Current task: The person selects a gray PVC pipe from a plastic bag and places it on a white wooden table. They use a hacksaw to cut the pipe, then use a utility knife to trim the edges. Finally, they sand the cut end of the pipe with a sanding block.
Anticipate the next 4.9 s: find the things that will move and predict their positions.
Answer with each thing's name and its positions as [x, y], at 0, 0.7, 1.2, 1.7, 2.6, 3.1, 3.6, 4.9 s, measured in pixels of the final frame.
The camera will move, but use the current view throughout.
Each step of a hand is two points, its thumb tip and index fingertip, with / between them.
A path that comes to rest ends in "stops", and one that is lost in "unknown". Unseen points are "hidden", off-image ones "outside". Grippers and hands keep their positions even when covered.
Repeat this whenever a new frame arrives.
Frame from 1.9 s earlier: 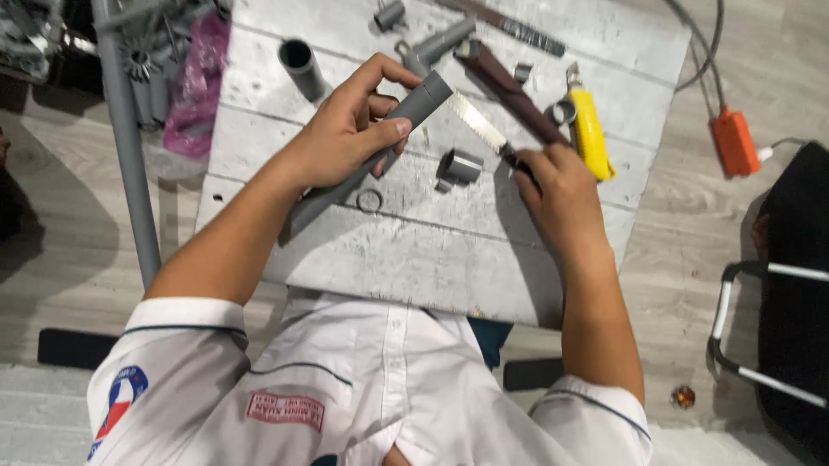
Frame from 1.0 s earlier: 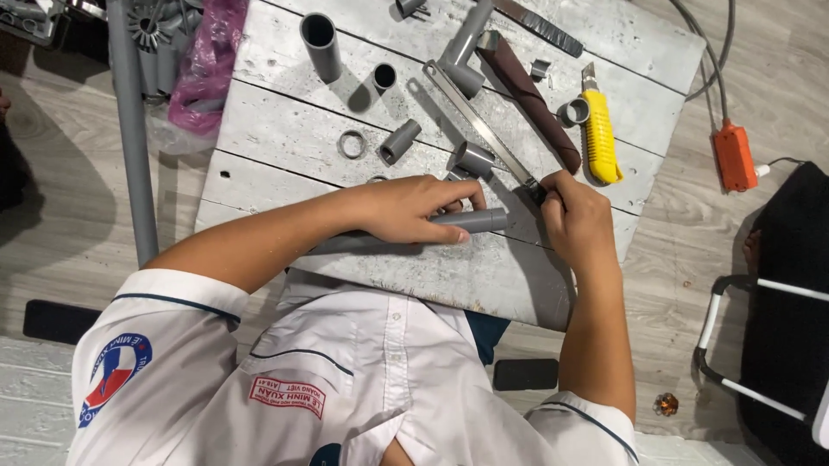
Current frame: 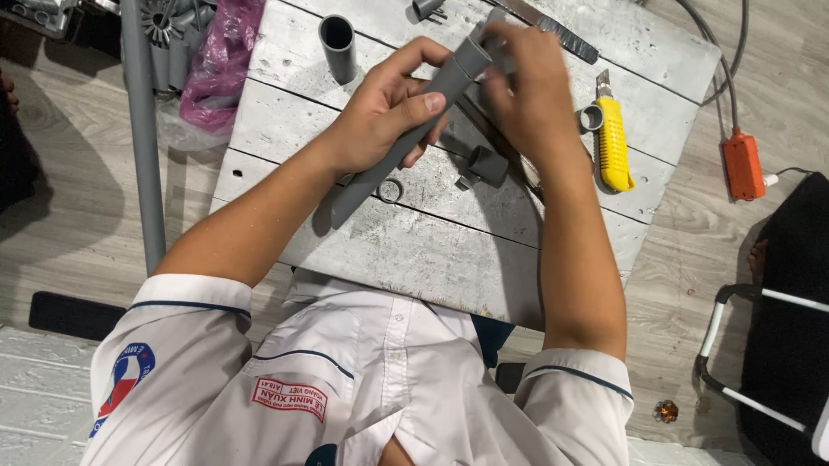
long gray PVC pipe: [408, 135] [412, 158] [410, 150] [410, 155] [382, 130] [396, 200] [387, 195] [381, 217]
gray PVC elbow assembly: [490, 32] [536, 44] [593, 46] [584, 92] [598, 72] [594, 63] [586, 114] [440, 118]
left hand: [442, 101]/[456, 72] [451, 137]/[480, 116] [449, 138]/[475, 97] [455, 158]/[483, 118] [419, 101]/[431, 53] [449, 239]/[467, 213] [474, 202]/[483, 169] [454, 115]/[463, 91]
right hand: [495, 72]/[496, 29] [555, 60]/[557, 29] [630, 69]/[642, 19] [636, 86]/[637, 51] [635, 63]/[636, 37] [643, 58]/[647, 37] [622, 113]/[604, 102] [435, 255]/[443, 228]

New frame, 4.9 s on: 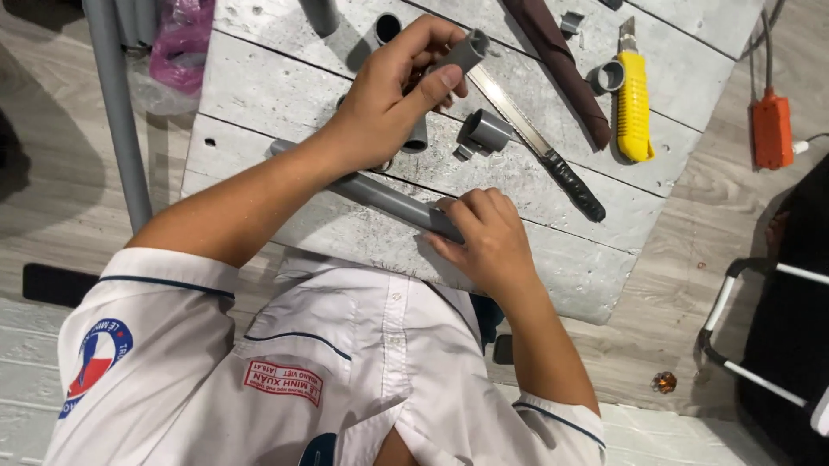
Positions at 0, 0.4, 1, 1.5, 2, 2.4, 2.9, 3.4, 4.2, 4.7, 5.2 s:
long gray PVC pipe: [373, 193] [381, 188] [374, 180] [374, 180] [404, 165] [409, 143] [410, 121] [414, 139] [407, 127] [377, 173] [368, 182]
small hacksaw with black handle: [528, 135] [528, 135] [528, 135] [528, 135] [534, 133] [534, 169] [577, 199] [510, 160] [490, 152] [449, 169] [517, 103]
gray PVC elbow assembly: [438, 80] [464, 69] [470, 53] [476, 39] stops
right hand: [432, 233]/[441, 205] [463, 209]/[479, 183] [471, 192]/[490, 182] [498, 188]/[519, 180] [552, 165]/[562, 153] [567, 208]/[570, 201] [590, 243]/[599, 249] [515, 205]/[518, 212] [506, 198]/[508, 210] [472, 221]/[475, 239] [486, 162]/[525, 153]

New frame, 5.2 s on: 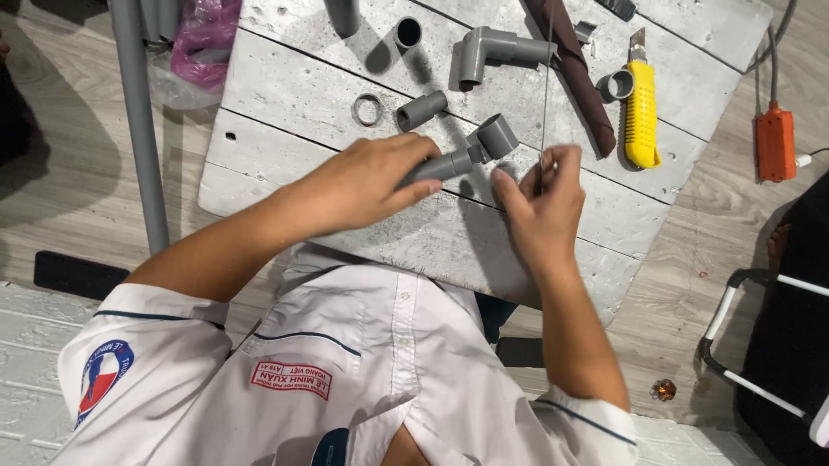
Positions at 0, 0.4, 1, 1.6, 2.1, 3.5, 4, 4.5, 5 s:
long gray PVC pipe: [385, 185] [387, 177] [390, 152] [390, 141] [393, 136] [393, 136] [391, 132] [394, 130] [397, 131]
small hacksaw with black handle: [544, 116] [525, 85] [483, 148] [476, 166] [476, 159] [476, 169] [474, 163] [477, 153] [482, 156]
wide gray PVC coupling: [495, 137] [503, 114] [521, 95] stops
short gray PVC pipe piece: [421, 110] [404, 83] [395, 70] stops
left hand: [429, 181]/[432, 160] [439, 170]/[439, 146] [440, 146]/[435, 124] [429, 139]/[433, 115] [434, 127]/[437, 108] [438, 126]/[441, 108] [437, 121]/[440, 99] [435, 122]/[443, 100] [446, 119]/[446, 108]
right hand: [501, 172]/[540, 165] [491, 132]/[517, 97] [495, 212]/[503, 193] [489, 220]/[489, 222] [489, 217]/[488, 218] [484, 222]/[489, 221] [482, 214]/[489, 216] [491, 222]/[495, 222] [494, 220]/[501, 217]

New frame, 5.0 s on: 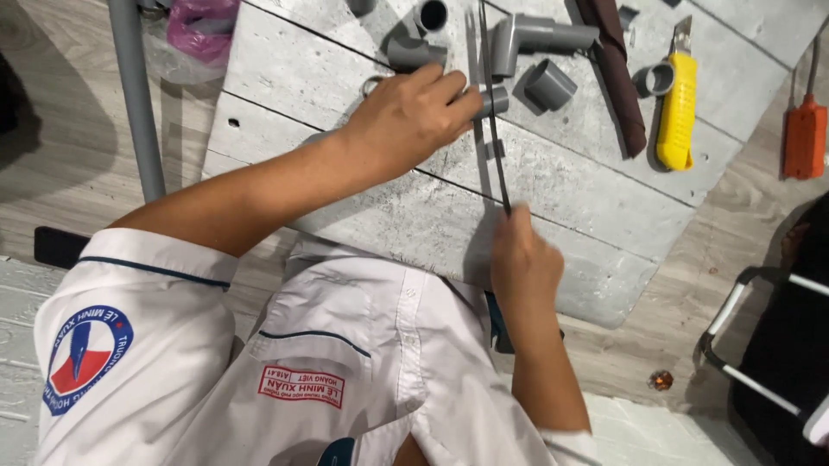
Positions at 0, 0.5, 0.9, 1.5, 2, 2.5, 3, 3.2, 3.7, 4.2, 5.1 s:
small hacksaw with black handle: [499, 153] [495, 140] [498, 151] [497, 131] [496, 163] [494, 166] [495, 159] [488, 122] [493, 132] [494, 149] [490, 163]
right hand: [504, 219]/[512, 216] [502, 206]/[508, 206] [499, 217]/[511, 212] [500, 204]/[511, 211] [505, 234]/[510, 227] [508, 241]/[511, 241] [502, 238]/[508, 237] [495, 197]/[502, 198] [502, 207]/[502, 208] [502, 222]/[509, 223] [493, 236]/[503, 237]

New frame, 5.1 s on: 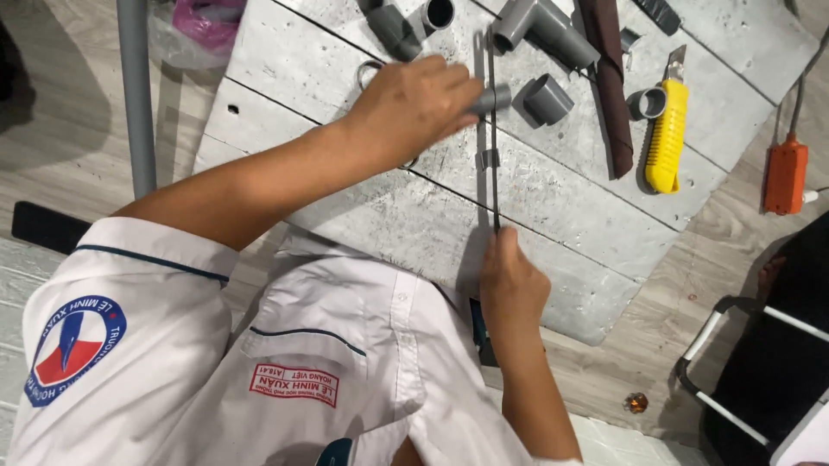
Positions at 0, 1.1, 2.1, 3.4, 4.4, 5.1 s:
long gray PVC pipe: [417, 116] [423, 116] [419, 122] [436, 121] [434, 140] [432, 128]
small hacksaw with black handle: [495, 168] [499, 127] [498, 173] [520, 161] [536, 111] [514, 134]
left hand: [469, 108]/[471, 89] [469, 111]/[474, 94] [463, 120]/[465, 87] [504, 123]/[481, 100] [497, 150]/[487, 124] [491, 128]/[467, 106]
right hand: [492, 241]/[502, 242] [497, 197]/[506, 193] [502, 242]/[508, 232] [520, 236]/[523, 236] [529, 178]/[530, 188] [516, 206]/[521, 211]

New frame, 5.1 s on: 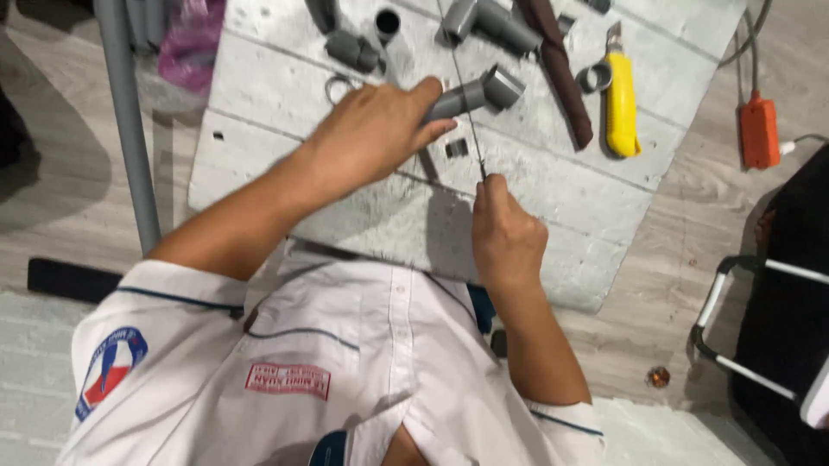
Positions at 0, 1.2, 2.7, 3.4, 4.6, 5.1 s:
long gray PVC pipe: [392, 129] [379, 127] [393, 144] [387, 135] [391, 180] [407, 152]
small hacksaw with black handle: [470, 123] [471, 157] [479, 150] [477, 164] [476, 150] [506, 125]
left hand: [446, 120]/[421, 104] [428, 107]/[407, 93] [442, 120]/[429, 116] [436, 117]/[415, 106] [450, 157]/[446, 179] [462, 156]/[447, 127]
right hand: [486, 189]/[490, 193] [490, 221]/[492, 225] [494, 206]/[496, 208] [488, 223]/[491, 220] [484, 192]/[487, 190] [508, 187]/[518, 180]

